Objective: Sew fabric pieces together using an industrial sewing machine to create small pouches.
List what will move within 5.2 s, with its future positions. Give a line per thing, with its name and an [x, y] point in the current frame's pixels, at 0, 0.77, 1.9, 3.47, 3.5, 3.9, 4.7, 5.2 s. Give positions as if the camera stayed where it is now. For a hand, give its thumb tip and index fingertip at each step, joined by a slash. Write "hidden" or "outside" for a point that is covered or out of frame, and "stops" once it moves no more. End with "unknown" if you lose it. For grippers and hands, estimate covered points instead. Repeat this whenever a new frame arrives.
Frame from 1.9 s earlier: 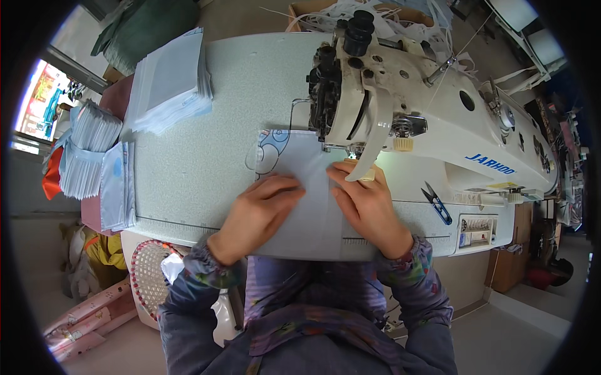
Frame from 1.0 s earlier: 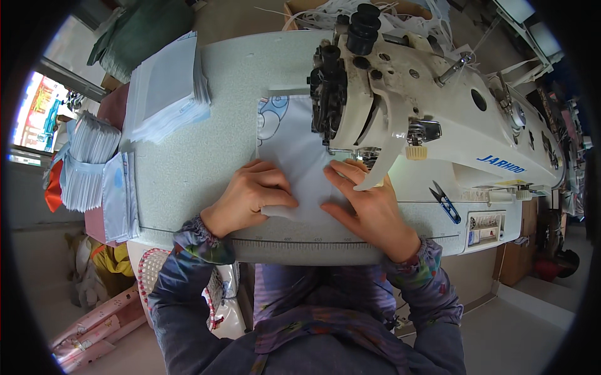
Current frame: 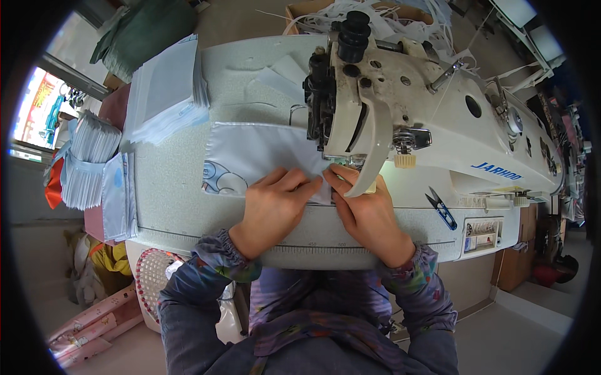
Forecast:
light blue fabric pouch with cartoon print: [265, 159] [265, 120] [116, 196] stops
light blue fabric pouch with dark line print: [163, 85] [163, 85] [144, 94] [287, 239] [287, 238] [287, 236] [288, 226] [287, 223]
left hand: [298, 195]/[319, 182] [261, 138]/[266, 123] [174, 112]/[168, 92] [311, 178]/[292, 168] [309, 177]/[291, 167] [302, 173]/[293, 170] [320, 192]/[326, 166] [315, 195]/[321, 185]
right hand: [338, 195]/[329, 174] [347, 192]/[335, 174] [350, 188]/[338, 171] [311, 248]/[319, 214] [311, 248]/[319, 214] [313, 248]/[320, 214] [318, 234]/[324, 203] [328, 262]/[334, 219]

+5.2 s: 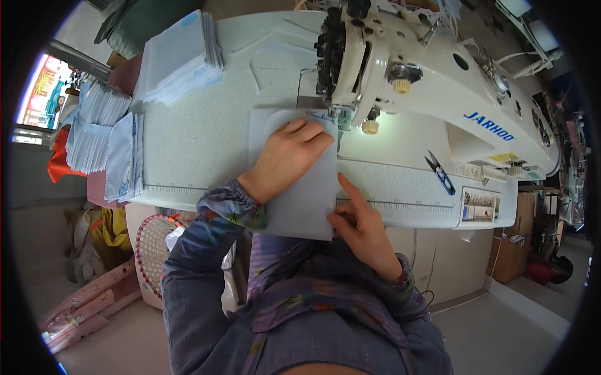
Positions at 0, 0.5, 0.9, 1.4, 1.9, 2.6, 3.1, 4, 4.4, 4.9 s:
light blue fabric pouch with dark line print: [293, 174] [292, 168] [292, 164] [291, 117] [292, 81] [292, 78] [281, 157] [278, 117] [277, 100] [310, 175]
left hand: [320, 154]/[326, 143] [306, 227]/[325, 210] [304, 223]/[325, 209] [306, 173]/[325, 162] [305, 132]/[323, 126] [308, 120]/[322, 118] [309, 165]/[312, 137] [305, 135]/[321, 134] [304, 117]/[322, 118] [322, 174]/[330, 150]
right hand: [330, 220]/[338, 177] [337, 217]/[337, 184] [333, 159]/[334, 130] [337, 156]/[336, 131] [346, 158]/[343, 140] [366, 142]/[365, 132] [348, 150]/[337, 134] stops

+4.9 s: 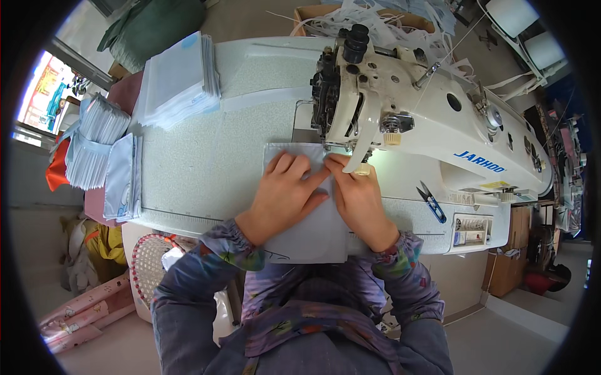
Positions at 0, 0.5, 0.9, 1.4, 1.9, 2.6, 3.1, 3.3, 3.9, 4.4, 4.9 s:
light blue fabric pouch with dark line print: [302, 204] [296, 191] [297, 187] [297, 160] [293, 131] [271, 147] [268, 120] [266, 117] [310, 46] [212, 8] [120, 179]
left hand: [314, 203]/[323, 179] [264, 190]/[275, 171] [267, 217]/[291, 209] [278, 201]/[289, 193] [284, 172]/[294, 166] [296, 177]/[314, 169] [299, 150]/[313, 145] [291, 148]/[303, 140] [286, 51]/[290, 46] [185, 27]/[189, 2] [114, 199]/[96, 202]
right hand: [340, 182]/[326, 164] [329, 195]/[327, 172] [323, 202]/[327, 169] [321, 202]/[325, 168] [318, 201]/[322, 167] [339, 186]/[326, 164] [340, 185]/[327, 167] [340, 185]/[328, 166] [337, 185]/[329, 163] [342, 178]/[333, 163] [348, 175]/[341, 160]

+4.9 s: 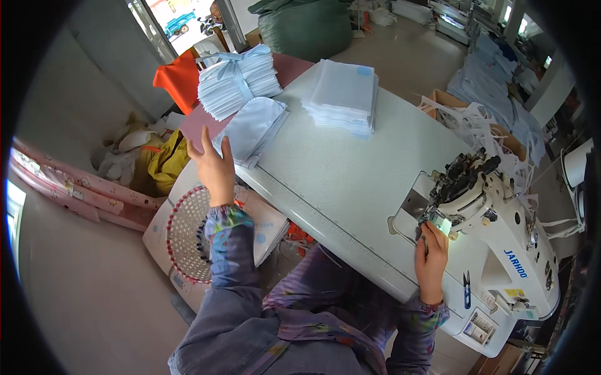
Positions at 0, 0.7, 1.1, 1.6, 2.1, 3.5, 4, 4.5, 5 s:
light blue fabric pouch with blue circle: [344, 90] [341, 89] [371, 178] [370, 239] [369, 241] [381, 231] [381, 230] [385, 229] [394, 209]
left hand: [227, 139]/[207, 127] [345, 111]/[346, 106] [358, 214]/[366, 209] [395, 201]/[394, 192] [399, 210]/[392, 202] [395, 235]/[401, 231] [360, 282]/[384, 266] [357, 276]/[378, 275] [369, 260]/[391, 257]
right hand: [423, 240]/[424, 227] [419, 245]/[423, 231] [403, 255]/[406, 237] [380, 261]/[397, 239] [380, 259]/[396, 241] [379, 279]/[400, 256] [374, 279]/[390, 264] [410, 245]/[421, 231] [404, 242]/[418, 224]

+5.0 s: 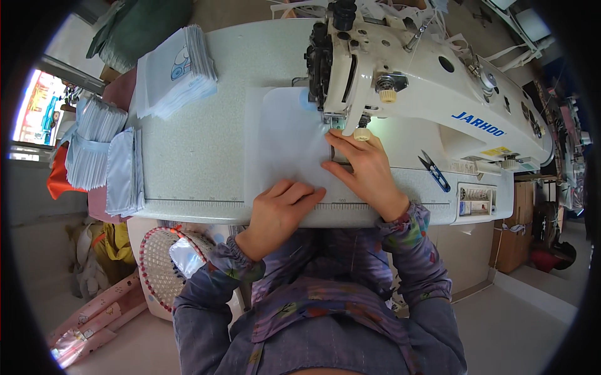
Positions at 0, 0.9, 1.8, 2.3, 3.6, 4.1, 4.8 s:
light blue fabric pouch with blue circle: [285, 142] [283, 84] [274, 156] [270, 122] [306, 182] [294, 171] [296, 142]
left hand: [302, 208]/[322, 192] [300, 122]/[314, 117] [298, 172]/[317, 161] [291, 139]/[312, 140] [327, 165]/[326, 133] [253, 180]/[266, 157] [276, 200]/[292, 189]
right hand: [327, 165]/[330, 137] [338, 156]/[331, 137] [348, 166]/[329, 149] [350, 161]/[329, 141] [351, 155]/[337, 140] [336, 161]/[331, 142] [322, 175]/[327, 143]

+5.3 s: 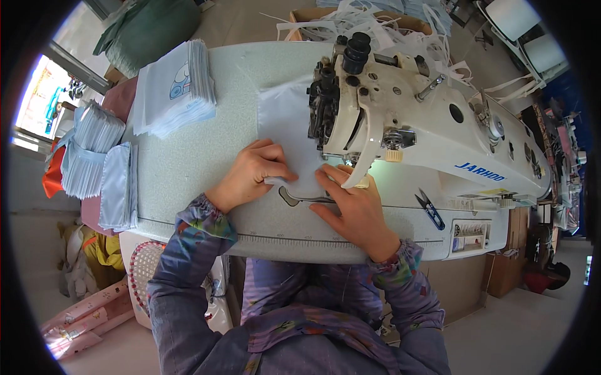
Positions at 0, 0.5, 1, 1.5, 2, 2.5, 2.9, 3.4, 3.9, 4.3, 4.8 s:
light blue fabric pouch with blue circle: [289, 136] [267, 155] [265, 137] [263, 122] [108, 174] [114, 188] stops
light blue fabric piece with cartoon print: [167, 84] [167, 84] [167, 84] [167, 84] [167, 84] [167, 84] [168, 87] [265, 214] [281, 226] stops
left hand: [272, 183]/[291, 179] [294, 190]/[314, 180] [296, 176]/[314, 166] [227, 127]/[231, 113] [110, 213]/[105, 205] [164, 129]/[157, 110] [178, 107]/[179, 99] [280, 265]/[288, 251] [293, 166]/[286, 157] [302, 169]/[286, 163] [316, 188]/[321, 173]
right hand: [317, 209]/[321, 176] [326, 198]/[323, 173] [339, 192]/[326, 172] [342, 187]/[329, 169] [349, 185]/[339, 167] [345, 184]/[336, 167] [344, 186]/[335, 169] [318, 227]/[313, 205] [309, 235]/[311, 207] [308, 238]/[313, 208] [310, 235]/[318, 206]

